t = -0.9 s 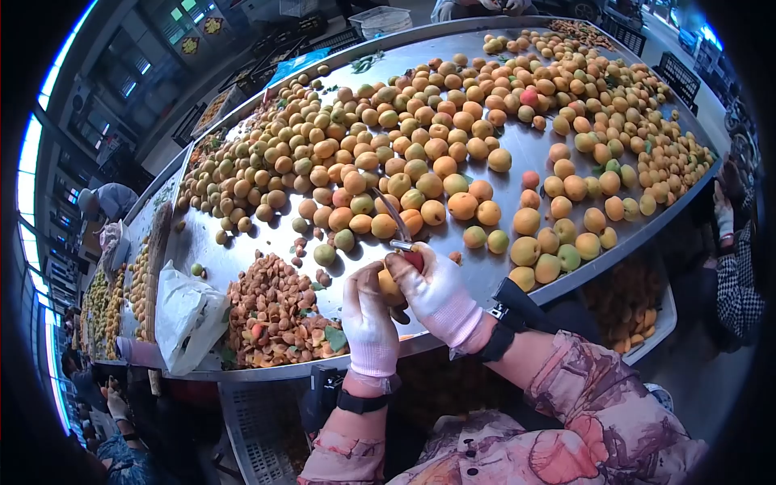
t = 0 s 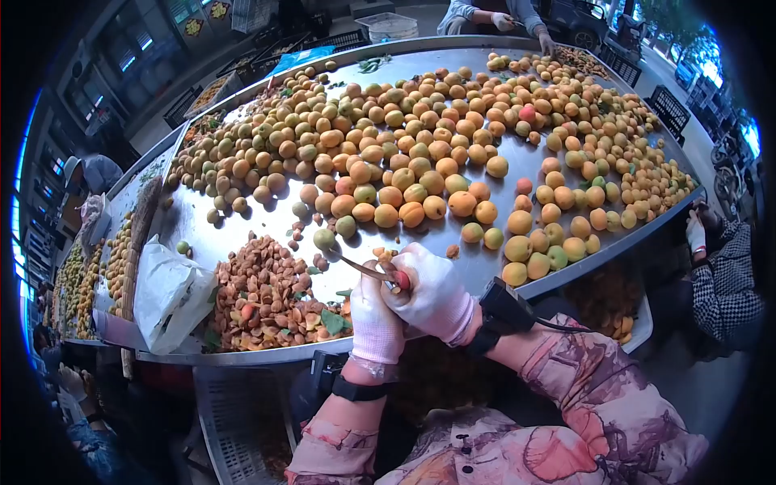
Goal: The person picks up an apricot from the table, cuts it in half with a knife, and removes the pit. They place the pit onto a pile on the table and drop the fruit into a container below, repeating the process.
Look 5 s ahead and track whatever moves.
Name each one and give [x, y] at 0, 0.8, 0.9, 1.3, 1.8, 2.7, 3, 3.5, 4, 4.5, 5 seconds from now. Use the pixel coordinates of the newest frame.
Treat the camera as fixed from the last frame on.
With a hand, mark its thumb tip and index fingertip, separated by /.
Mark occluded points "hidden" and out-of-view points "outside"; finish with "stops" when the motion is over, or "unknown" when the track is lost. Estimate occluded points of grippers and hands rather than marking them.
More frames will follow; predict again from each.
red-handled curved knife: [384, 278] [383, 228] [377, 239] [392, 231] [398, 247] [383, 268] [381, 268] [389, 271] [388, 270] [412, 251] [412, 217]
yellow-orange apricot: [388, 274] [359, 280] [354, 276] [377, 257] [364, 257] [364, 260] [365, 260] [368, 258] [367, 257] [330, 247] [401, 252]
left hand: [365, 263]/[391, 260] [324, 259]/[365, 274] [322, 257]/[362, 275] [372, 262]/[384, 257] [331, 249]/[369, 253] [328, 255]/[374, 251] [338, 252]/[373, 251] [374, 257]/[359, 241] [385, 266]/[358, 239] [355, 253]/[316, 227] [401, 253]/[396, 240]
right hand: [384, 282]/[397, 277] [373, 253]/[375, 254] [367, 264]/[371, 260] [390, 245]/[387, 250] [406, 262]/[404, 270] [388, 287]/[401, 281] [387, 288]/[400, 280] [398, 287]/[406, 278] [398, 285]/[408, 278] [414, 268]/[428, 266] [408, 237]/[408, 244]

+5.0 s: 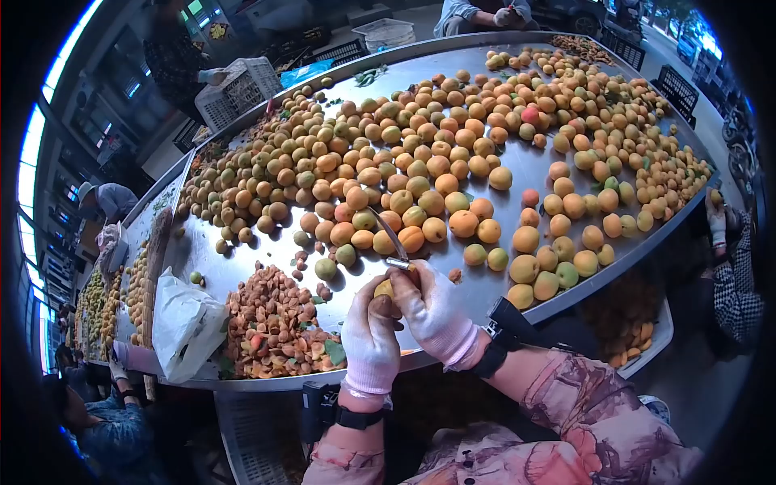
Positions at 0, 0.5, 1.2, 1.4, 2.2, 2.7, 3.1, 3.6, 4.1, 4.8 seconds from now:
red-handled curved knife: [398, 256] [391, 291] [359, 354] [360, 303] [339, 300] [310, 364] [303, 341] [319, 296] [309, 318] [303, 363]
yellow-orange apricot: [387, 293] hidden hidden hidden hidden hidden hidden [328, 347] [320, 351] hidden
left hand: [383, 298]/[383, 280] [365, 292]/[390, 295] [379, 322]/[391, 319] [344, 313]/[374, 317] [308, 315]/[354, 319] [320, 335]/[335, 341] [292, 326]/[323, 320] [293, 326]/[338, 349] [290, 323]/[325, 324] [297, 321]/[322, 319]
right hand: [393, 279]/[396, 283] [387, 304]/[401, 301] [373, 356]/[372, 336] [357, 322]/[373, 318] [333, 320]/[348, 323] [313, 369]/[321, 365] [300, 347]/[311, 351] [310, 316]/[320, 320] [303, 338]/[309, 327] [308, 366]/[306, 355]

